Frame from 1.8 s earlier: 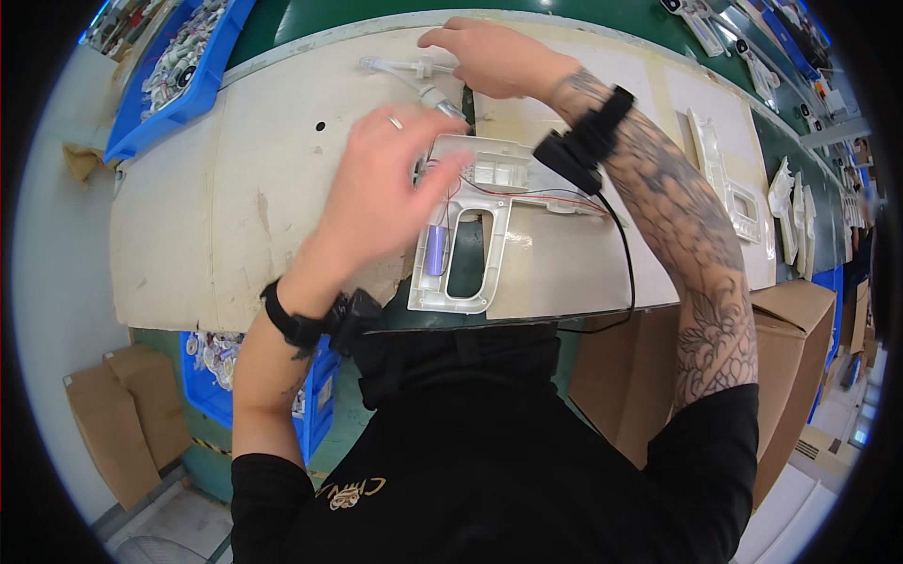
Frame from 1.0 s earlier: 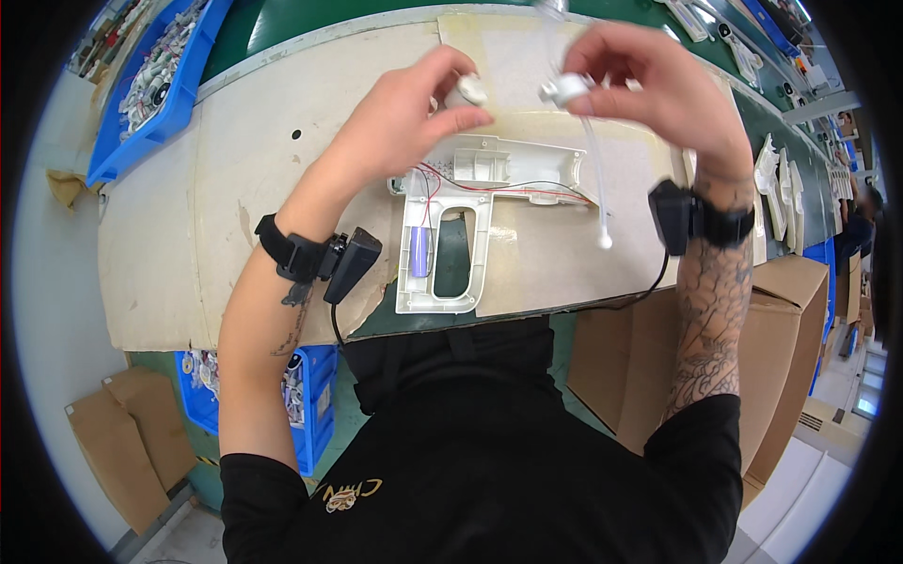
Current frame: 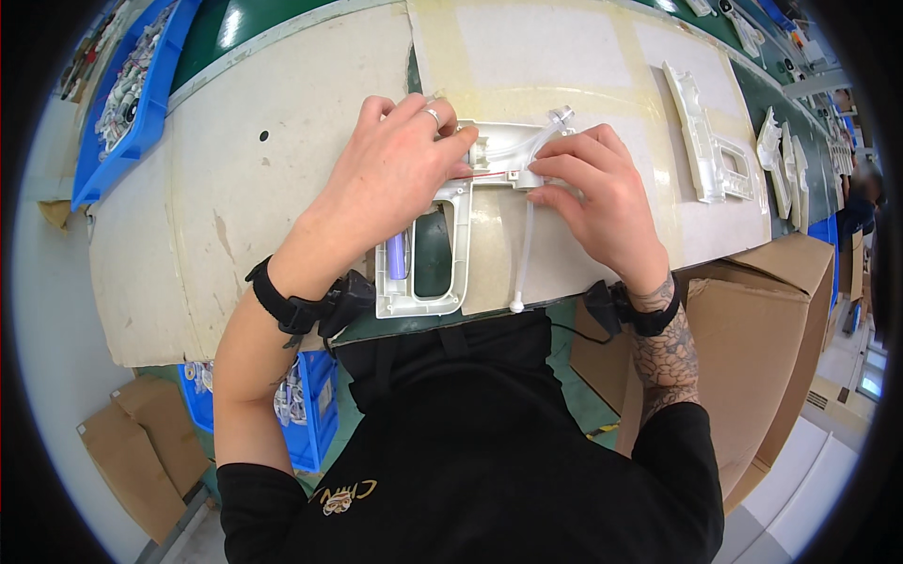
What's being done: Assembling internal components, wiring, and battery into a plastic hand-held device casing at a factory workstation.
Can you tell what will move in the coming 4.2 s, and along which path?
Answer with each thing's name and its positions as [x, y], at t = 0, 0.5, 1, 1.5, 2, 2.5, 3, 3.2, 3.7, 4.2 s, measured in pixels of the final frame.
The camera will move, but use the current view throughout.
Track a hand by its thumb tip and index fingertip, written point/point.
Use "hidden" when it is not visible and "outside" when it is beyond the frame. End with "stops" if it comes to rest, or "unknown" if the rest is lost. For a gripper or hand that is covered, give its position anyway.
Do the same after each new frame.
wired motor pump assembly with tubes: [511, 166] [524, 164] [547, 149] [557, 155] [560, 166] [557, 169] [556, 175] [556, 176] [495, 164] [495, 164]
left hand: [455, 166]/[470, 133] [469, 145]/[487, 109] [540, 140]/[544, 114] [545, 153]/[570, 125] [562, 161]/[563, 142] [560, 163]/[564, 147] [558, 163]/[564, 155] [558, 160]/[566, 151] [404, 152]/[421, 123] [427, 189]/[405, 135]
right hand: [538, 193]/[543, 170] [604, 213]/[611, 147] [597, 194]/[605, 169] [589, 147]/[576, 129] [591, 132]/[579, 132] [589, 147]/[580, 141] [587, 161]/[579, 145] [583, 161]/[579, 145] [546, 227]/[554, 186] [549, 222]/[556, 186]

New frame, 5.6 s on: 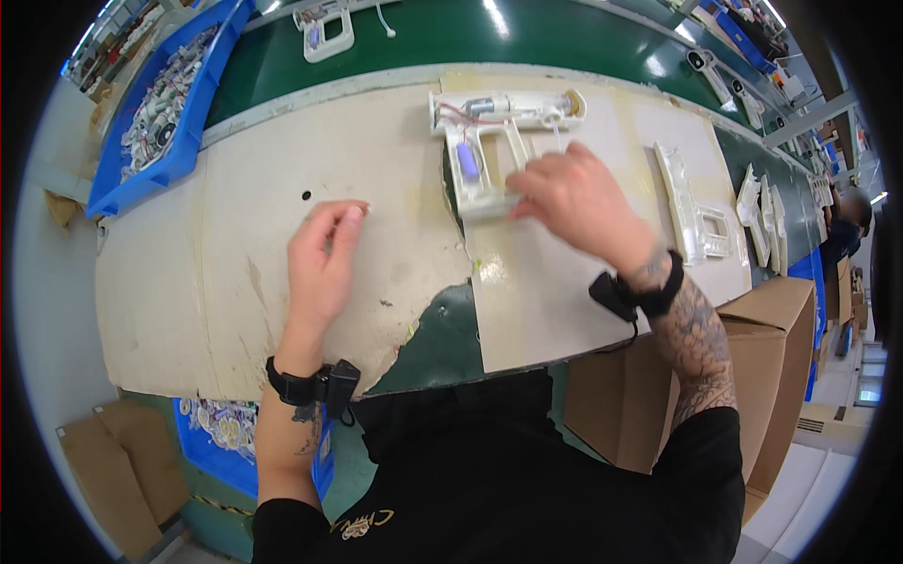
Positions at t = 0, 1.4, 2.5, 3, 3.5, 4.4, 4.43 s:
white plastic casing half: [497, 138] [536, 26] [536, 26] hidden hidden hidden hidden
wired motor pump assembly with tubes: [508, 109] outside hidden hidden hidden hidden hidden
white plastic casing half: [689, 209] [650, 200] [531, 214] [542, 214] [541, 221] [532, 225] [531, 225]
left hand: [353, 213]/[359, 213] [423, 259]/[416, 248] [306, 434]/[281, 426] [307, 431]/[276, 422] [310, 430]/[295, 411] [303, 427]/[299, 413] [302, 427]/[298, 415]
right hand: [519, 213]/[523, 191] [635, 264]/[650, 219] [580, 191]/[591, 165] [587, 211]/[592, 194] stops

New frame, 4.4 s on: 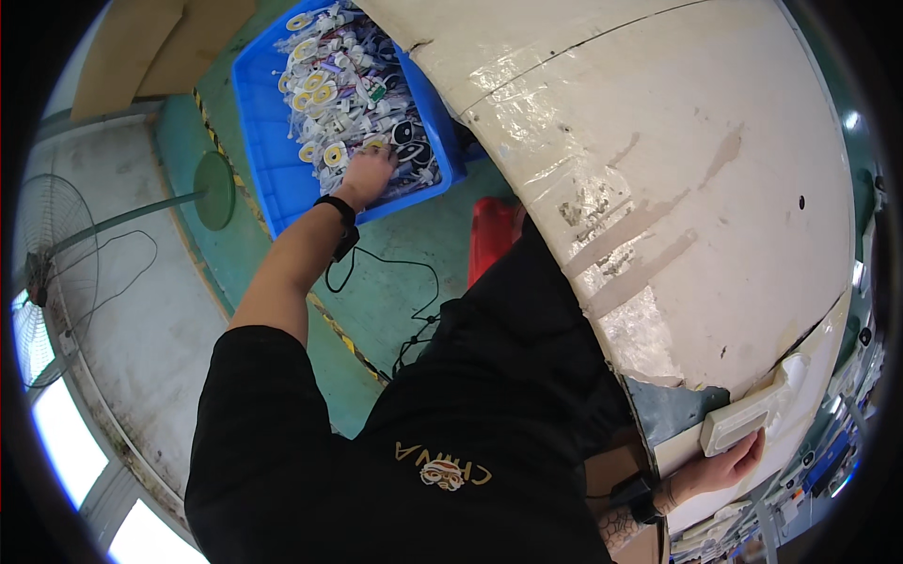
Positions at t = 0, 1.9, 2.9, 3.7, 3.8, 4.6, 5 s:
bunch of wired motor pump assemblies: [395, 152] hidden [729, 131] [717, 102] stops
right hand: [756, 438]/[761, 430] [745, 421]/[753, 410] [757, 432]/[766, 423] [585, 276]/[602, 254] [581, 268]/[601, 254] [673, 326]/[723, 306] [664, 302]/[689, 292]

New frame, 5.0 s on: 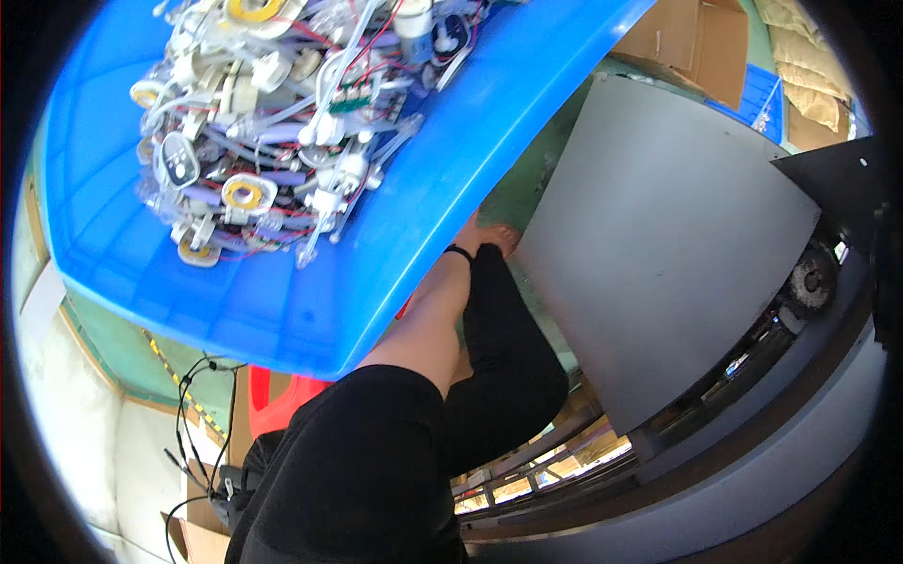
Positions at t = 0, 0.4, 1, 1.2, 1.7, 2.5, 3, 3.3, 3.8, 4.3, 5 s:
wired pump assembly with blue LED: [440, 245] [457, 257] [489, 280] [492, 378] hidden [661, 519] [653, 480] [650, 481] [646, 485] [652, 474] [620, 533]
left hand: [474, 230]/[474, 213] [461, 228]/[459, 218] [488, 336]/[508, 317] [469, 439]/[499, 421] unknown
right hand: [473, 547]/[486, 532] outside/[486, 557] [494, 542]/[512, 561] [492, 549]/[510, 559] outside outside [466, 561]/[469, 559] outside outside stops

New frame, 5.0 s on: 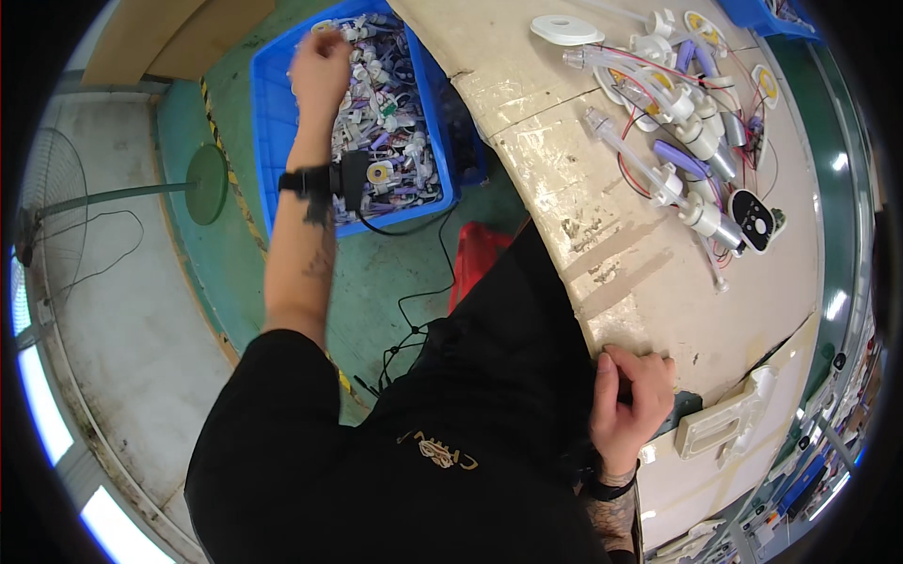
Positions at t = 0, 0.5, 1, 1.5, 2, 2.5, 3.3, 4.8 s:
bunch of wired motor pump assemblies: hidden hidden hidden hidden [355, 94] [333, 93] [287, 70] hidden
left hand: [344, 43]/[336, 37] [385, 131]/[396, 83] [368, 123]/[383, 85] [372, 116]/[378, 95] [367, 115]/[377, 88] [357, 106]/[361, 83] [286, 44]/[284, 15] unknown

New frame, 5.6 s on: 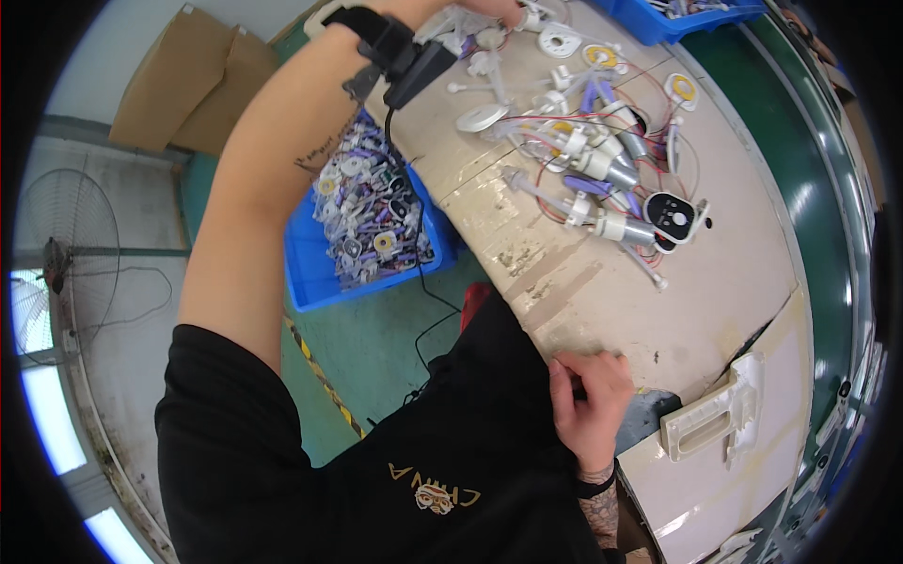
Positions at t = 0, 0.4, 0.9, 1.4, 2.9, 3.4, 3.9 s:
bunch of wired motor pump assemblies: [511, 35] [508, 86] [508, 86] [508, 86] [508, 86] hidden hidden
left hand: [501, 11]/outside [299, 64]/[308, 26] [366, 217]/[353, 188] [362, 214]/[358, 200] [376, 205]/[357, 164] [371, 218]/[358, 172] [366, 214]/[363, 174]
right hand: [554, 365]/[558, 363] [556, 369]/[559, 365] [562, 366]/[565, 361] [566, 367]/[568, 361] [567, 366]/[571, 359] [568, 367]/[572, 359] [574, 370]/[579, 364]

